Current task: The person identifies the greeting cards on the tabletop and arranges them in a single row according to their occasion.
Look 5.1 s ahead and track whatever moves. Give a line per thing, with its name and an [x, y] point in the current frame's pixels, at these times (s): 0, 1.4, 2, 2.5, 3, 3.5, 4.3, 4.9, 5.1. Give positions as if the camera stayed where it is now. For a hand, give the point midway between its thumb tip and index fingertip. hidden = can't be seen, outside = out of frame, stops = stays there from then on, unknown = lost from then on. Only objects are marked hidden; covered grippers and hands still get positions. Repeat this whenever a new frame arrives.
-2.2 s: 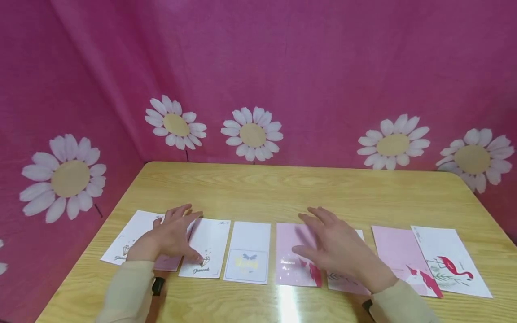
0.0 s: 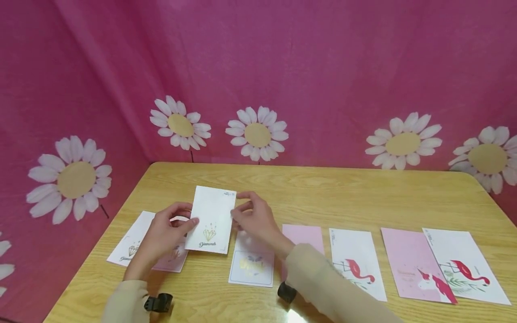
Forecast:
white diamond greeting card: [211, 219] [195, 186] [181, 183] [172, 183] stops
left hand: [203, 211] [193, 189] [179, 187] [169, 190] [168, 191] [169, 191] [149, 225] [146, 227] [142, 220]
right hand: [238, 203] [214, 199] [202, 202] [188, 199] [187, 197] [188, 195] [183, 208] [178, 218] [177, 216]

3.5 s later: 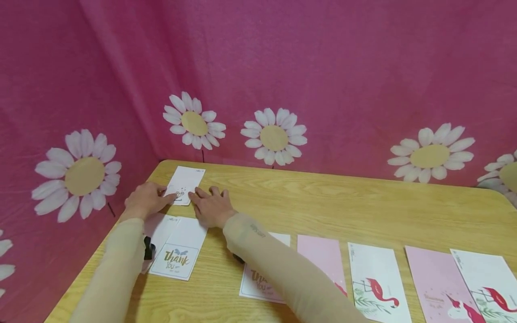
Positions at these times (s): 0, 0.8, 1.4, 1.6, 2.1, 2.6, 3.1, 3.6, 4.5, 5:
white diamond greeting card: [150, 238] [150, 238] [146, 240] [149, 237] [150, 221] [187, 208] [217, 199] [226, 192] [219, 186] [217, 188]
left hand: [178, 192] [157, 227] [153, 229] [149, 222] [148, 207] [181, 195] [210, 187] [218, 184] [212, 182] [210, 186]
right hand: [198, 197] [192, 211] [187, 221] [186, 219] [187, 218] [212, 213] [239, 204] [246, 195] [231, 195] [229, 202]

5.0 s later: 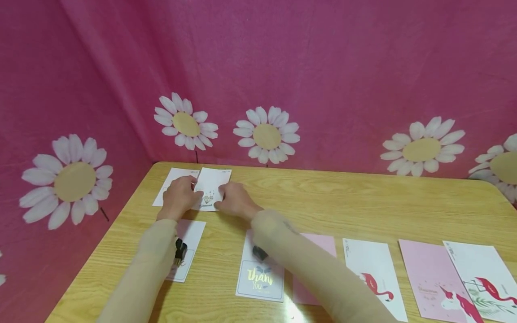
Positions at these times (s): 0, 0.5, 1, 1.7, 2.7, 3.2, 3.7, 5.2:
white thank-you card: [180, 249] [180, 249] [180, 249] [180, 249] [180, 249] [177, 251] [183, 262] [185, 254]
left hand: [204, 187] [202, 189] [203, 187] [204, 186] [189, 203] [190, 227] [195, 235] [192, 227]
right hand: [224, 202] [224, 202] [223, 202] [218, 198] [217, 203] [213, 224] [213, 244] [213, 238]

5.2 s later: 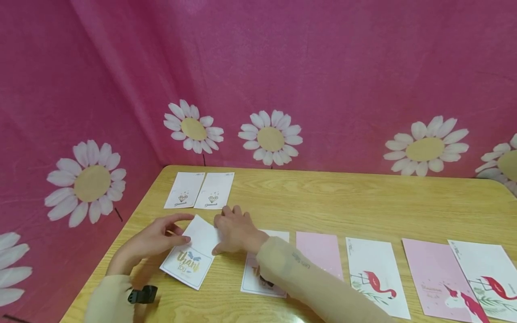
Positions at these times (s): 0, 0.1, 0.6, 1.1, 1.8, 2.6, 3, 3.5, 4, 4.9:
white thank-you card: [192, 251] [193, 251] [194, 247] [215, 218] [245, 201] [251, 191] stops
left hand: [199, 226] [198, 226] [196, 222] [207, 202] [235, 187] [244, 185] [243, 186] stops
right hand: [220, 237] [220, 237] [219, 231] [236, 205] [262, 200] [264, 193] [261, 197] [263, 201] [263, 201] [262, 195]

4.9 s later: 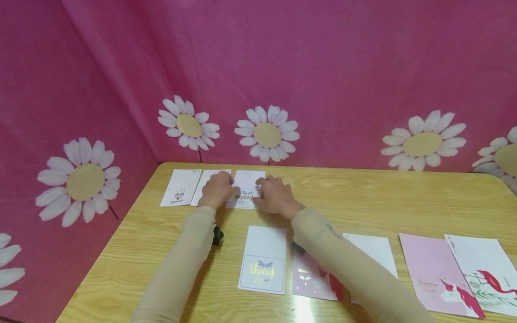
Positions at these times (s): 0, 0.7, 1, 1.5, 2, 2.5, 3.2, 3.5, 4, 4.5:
left hand: [240, 187] [250, 208] [258, 224] [261, 236] [260, 237] [259, 240] [259, 237] [259, 233] [255, 230] [257, 228]
right hand: [259, 192] [274, 208] [278, 222] [282, 241] [282, 238] stops

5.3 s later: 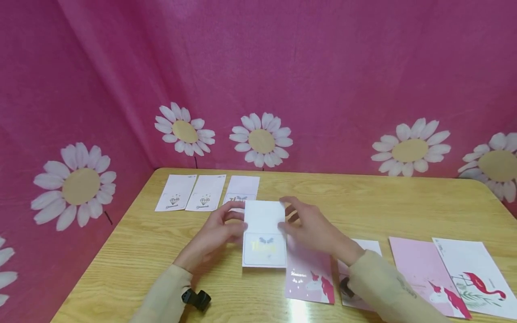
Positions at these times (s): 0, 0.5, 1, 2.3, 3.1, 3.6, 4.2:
white thank-you card: [264, 233] [271, 220] [273, 210] [275, 193] stops
left hand: [251, 213] [255, 202] [258, 199] [265, 184] [260, 189] stops
right hand: [281, 211] [289, 205] [292, 198] [293, 187] [287, 190] [285, 193] [284, 196]

